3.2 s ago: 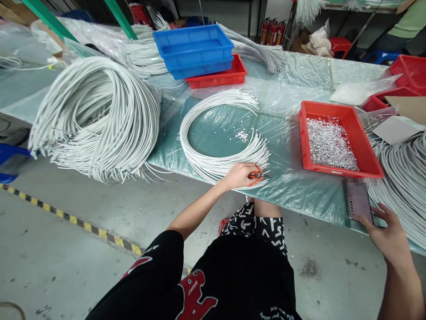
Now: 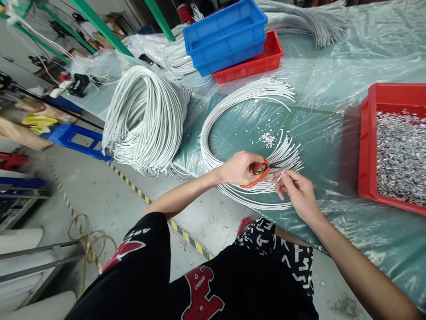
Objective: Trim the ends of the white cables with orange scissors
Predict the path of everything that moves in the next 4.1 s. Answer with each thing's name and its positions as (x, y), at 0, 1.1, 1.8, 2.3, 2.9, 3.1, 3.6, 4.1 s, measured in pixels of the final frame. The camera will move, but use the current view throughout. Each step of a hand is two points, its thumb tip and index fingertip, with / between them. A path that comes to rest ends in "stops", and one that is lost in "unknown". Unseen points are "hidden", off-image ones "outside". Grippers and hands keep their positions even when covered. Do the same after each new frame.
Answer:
orange scissors: (262, 170) (258, 182) (255, 187) (254, 184) (268, 182) (266, 183) (264, 177) (269, 178)
white cable: (277, 180) (268, 185) (268, 190) (268, 187) (270, 193) (271, 191) (274, 187) (275, 186)
left hand: (269, 176)/(255, 175) (261, 185)/(244, 187) (262, 194)/(245, 195) (264, 192)/(244, 191) (278, 190)/(262, 191) (279, 193)/(267, 192) (284, 186)/(268, 188) (282, 187)/(266, 186)
right hand: (281, 173)/(275, 177) (272, 184)/(271, 194) (268, 190)/(280, 196) (271, 189)/(280, 195) (268, 193)/(277, 198) (270, 193)/(279, 199) (272, 189)/(275, 191) (274, 186)/(275, 193)

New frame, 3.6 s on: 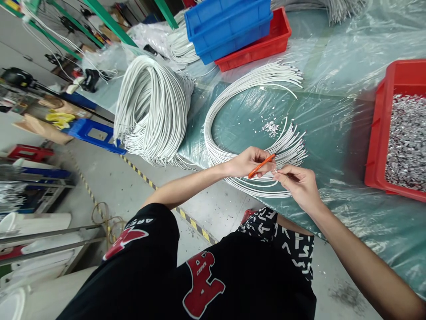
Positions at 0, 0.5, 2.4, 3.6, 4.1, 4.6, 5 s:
orange scissors: (264, 164) (269, 165) (276, 167) (274, 166) (274, 166) (274, 166) (278, 168)
left hand: (284, 172)/(268, 174) (282, 174)/(267, 172) (280, 169)/(272, 172) (280, 168)/(272, 171) (281, 167)/(272, 171) (281, 168)/(270, 171) (279, 168)/(276, 168)
right hand: (272, 175)/(276, 178) (274, 172)/(275, 180) outside outside unknown

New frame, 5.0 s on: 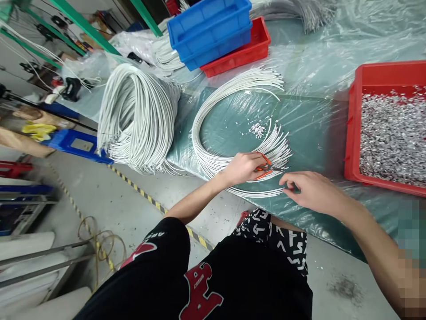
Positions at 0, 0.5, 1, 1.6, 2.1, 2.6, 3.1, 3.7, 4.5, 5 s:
orange scissors: (265, 168) (263, 184) (262, 184) (257, 179) (258, 178) (258, 178) (258, 174) (251, 177) (254, 179) (251, 175)
white cable: (274, 190) (275, 190) (274, 180) (268, 176) (270, 176) (270, 176) (270, 170) (265, 178) (267, 180) (265, 175)
small dark metal tool: (296, 189) (291, 193) (296, 180) (342, 227) hidden hidden hidden (286, 180) (287, 183) hidden
left hand: (266, 168)/(263, 168) (269, 186)/(264, 182) (267, 186)/(264, 187) (270, 184)/(260, 183) (270, 184)/(262, 182) (269, 181)/(262, 182) (270, 179)/(256, 181) (260, 183)/(243, 185) (263, 184)/(245, 186) (265, 180)/(251, 182)
right hand: (287, 189)/(284, 188) (285, 192)/(286, 194) (278, 179)/(277, 179) (306, 203)/(298, 200) unknown

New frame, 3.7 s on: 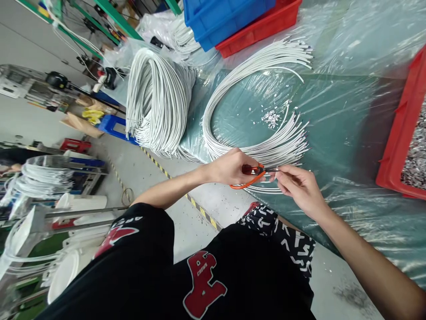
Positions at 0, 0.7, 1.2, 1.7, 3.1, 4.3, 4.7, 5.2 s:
left hand: (265, 179)/(246, 179) (267, 181)/(248, 180) (271, 176)/(257, 176) (271, 177)/(254, 177) (266, 174)/(246, 173) (262, 184)/(240, 183) (263, 185)/(241, 184) (269, 175)/(253, 177)

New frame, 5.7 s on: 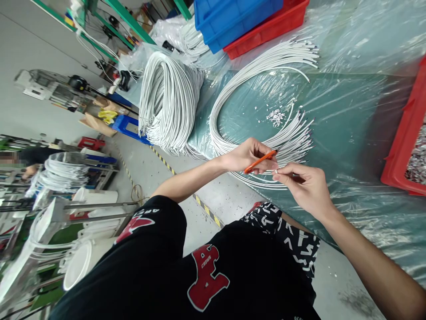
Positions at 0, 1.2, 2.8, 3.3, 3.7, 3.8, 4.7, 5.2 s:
orange scissors: (263, 160) (262, 131) (280, 184) (280, 185) (282, 184) (281, 179) (248, 165) (251, 174)
left hand: (281, 172)/(272, 171) (280, 131)/(262, 139) (276, 183)/(275, 184) (272, 182)/(272, 184) (269, 181)/(270, 184) (272, 178)/(273, 180) (258, 172)/(239, 171) (259, 180)/(240, 179)
right hand: (272, 173)/(276, 182) (277, 167)/(277, 171) unknown

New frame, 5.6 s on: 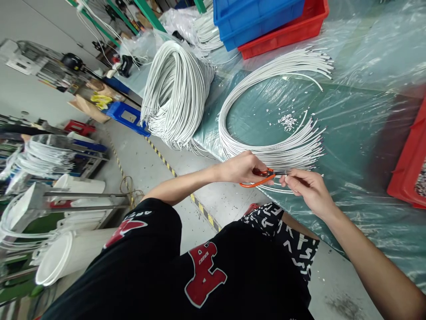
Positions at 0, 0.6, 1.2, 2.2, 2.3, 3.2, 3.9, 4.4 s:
orange scissors: (266, 175) (263, 180) (265, 177) (271, 164) (272, 164) (292, 105) stops
white cable: (278, 180) (277, 182) (278, 179) (280, 178) (281, 177) (300, 168) (305, 165) (306, 165)
small dark metal tool: hidden (300, 185) (305, 185) (305, 184) (305, 184) (320, 173) (333, 169) (334, 170)
left hand: (274, 183)/(252, 179) (271, 190)/(248, 186) (272, 184)/(249, 179) (289, 174)/(284, 174) (291, 174)/(285, 173) (300, 105)/(285, 113) stops
right hand: (283, 176)/(281, 185) (278, 180)/(290, 189) (286, 177)/(283, 185) (281, 179)/(285, 186) (282, 179)/(286, 185) (302, 170)/(303, 173) (311, 163)/(307, 166) (312, 163)/(309, 164)

